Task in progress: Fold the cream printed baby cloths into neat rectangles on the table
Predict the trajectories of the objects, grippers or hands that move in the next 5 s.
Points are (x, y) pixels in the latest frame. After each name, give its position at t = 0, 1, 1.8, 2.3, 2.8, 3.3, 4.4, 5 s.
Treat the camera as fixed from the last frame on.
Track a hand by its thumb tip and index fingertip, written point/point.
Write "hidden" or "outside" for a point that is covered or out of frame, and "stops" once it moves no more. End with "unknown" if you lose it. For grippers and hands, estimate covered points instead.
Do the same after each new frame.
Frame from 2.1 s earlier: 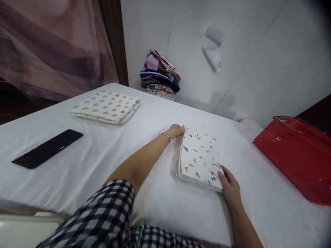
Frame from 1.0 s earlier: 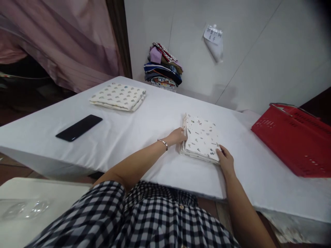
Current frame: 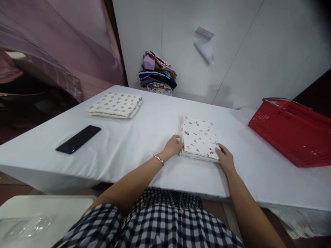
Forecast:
left hand: (182, 144)/(180, 138) (184, 148)/(179, 149) (185, 148)/(181, 141) (185, 149)/(182, 141) (185, 148)/(181, 140) (185, 149)/(182, 141) (185, 146)/(181, 139) (184, 146)/(179, 138)
right hand: (216, 148)/(218, 145) (206, 141)/(206, 133) (186, 120)/(182, 115) (186, 118)/(184, 118) (186, 119)/(183, 120) (185, 120)/(182, 115) (181, 128)/(182, 124) (194, 134)/(195, 128)

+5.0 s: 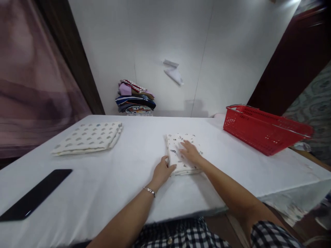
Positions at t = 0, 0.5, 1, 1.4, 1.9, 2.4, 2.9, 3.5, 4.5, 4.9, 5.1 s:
cream baby cloth with small mixed prints: (184, 152) (186, 152) (191, 154) stops
left hand: (174, 165)/(168, 158) (175, 155)/(167, 151) (181, 160)/(174, 153) (186, 170)/(186, 164) (186, 176)/(186, 170) (178, 172)/(179, 173) (181, 176)/(180, 179) (182, 178)/(180, 180) (181, 180)/(180, 179) stops
right hand: (181, 150)/(181, 143) (198, 152)/(204, 148) unknown

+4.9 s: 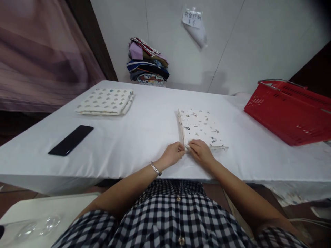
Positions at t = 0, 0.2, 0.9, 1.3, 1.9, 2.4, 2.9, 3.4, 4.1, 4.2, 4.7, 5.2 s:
left hand: (185, 152)/(184, 150) (185, 152)/(185, 149) (185, 150)/(184, 146) (187, 148)/(184, 144) (186, 148)/(184, 143) (188, 149)/(187, 146) (188, 149)/(188, 149) (185, 150)/(185, 153) (185, 149)/(186, 149) (184, 150)/(185, 148) (186, 145)/(186, 142) (188, 146)/(188, 149)
right hand: (189, 149)/(187, 147) (187, 153)/(187, 146) (193, 146)/(191, 142) (191, 147)/(190, 144) (191, 151)/(188, 144) (194, 146)/(191, 141) (192, 148)/(190, 142) (193, 148)/(189, 143) (193, 148)/(190, 144) (193, 148)/(189, 144) (194, 149)/(188, 147) (208, 145)/(206, 138)

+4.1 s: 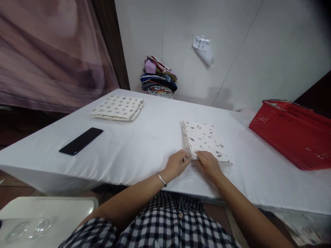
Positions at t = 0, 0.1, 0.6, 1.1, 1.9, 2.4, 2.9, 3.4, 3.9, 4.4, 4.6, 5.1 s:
left hand: (189, 161)/(189, 161) (188, 162)/(188, 160) (190, 156)/(190, 154) (192, 157)/(191, 161) (191, 159)/(191, 163) (191, 160)/(190, 165) (191, 158)/(190, 163) (191, 157)/(189, 163) (191, 139)/(185, 138) (193, 141)/(184, 137) (193, 140)/(185, 136) (192, 138)/(178, 132)
right hand: (197, 160)/(194, 155) (197, 160)/(193, 156) (197, 161)/(192, 158) (212, 159)/(210, 151) (192, 134)/(191, 129) (184, 126)/(184, 123) (192, 123)/(192, 120) (208, 132)/(208, 128) (219, 142)/(222, 142) (219, 145)/(218, 146) (220, 146)/(219, 145) (215, 150)/(219, 146)

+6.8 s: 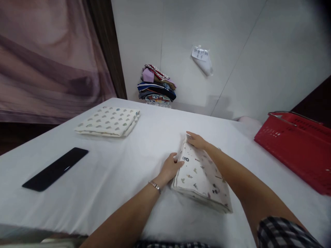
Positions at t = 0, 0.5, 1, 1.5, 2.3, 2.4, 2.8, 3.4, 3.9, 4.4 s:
cream baby cloth with small mixed prints: (201, 172) (201, 172) (201, 167) (189, 112) (176, 150) (176, 151) (176, 152) (177, 152) (174, 152) (174, 152)
left hand: (182, 162)/(177, 154) (183, 163)/(178, 154) (185, 163)/(176, 155) (171, 120)/(173, 113) (170, 172)/(174, 167) (172, 172)/(174, 166) (168, 173)/(169, 166) (168, 168)/(168, 166) (197, 169)/(199, 165) (204, 166)/(204, 166)
right hand: (187, 140)/(186, 133) (189, 144)/(188, 140) (196, 138)/(191, 135) (208, 112)/(209, 104) (211, 164)/(205, 158) (212, 162)/(208, 159) (202, 160)/(205, 158) (209, 160)/(208, 160) (210, 168)/(207, 165) (210, 167)/(206, 166)

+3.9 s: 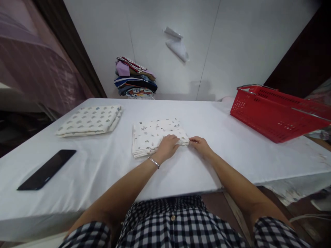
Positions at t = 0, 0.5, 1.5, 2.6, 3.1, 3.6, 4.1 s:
left hand: (179, 145)/(180, 141) (185, 142)/(185, 142) (186, 142)/(186, 141) (177, 146)/(177, 145) (177, 146)/(177, 145) (173, 148)/(173, 147) (134, 151)/(136, 148)

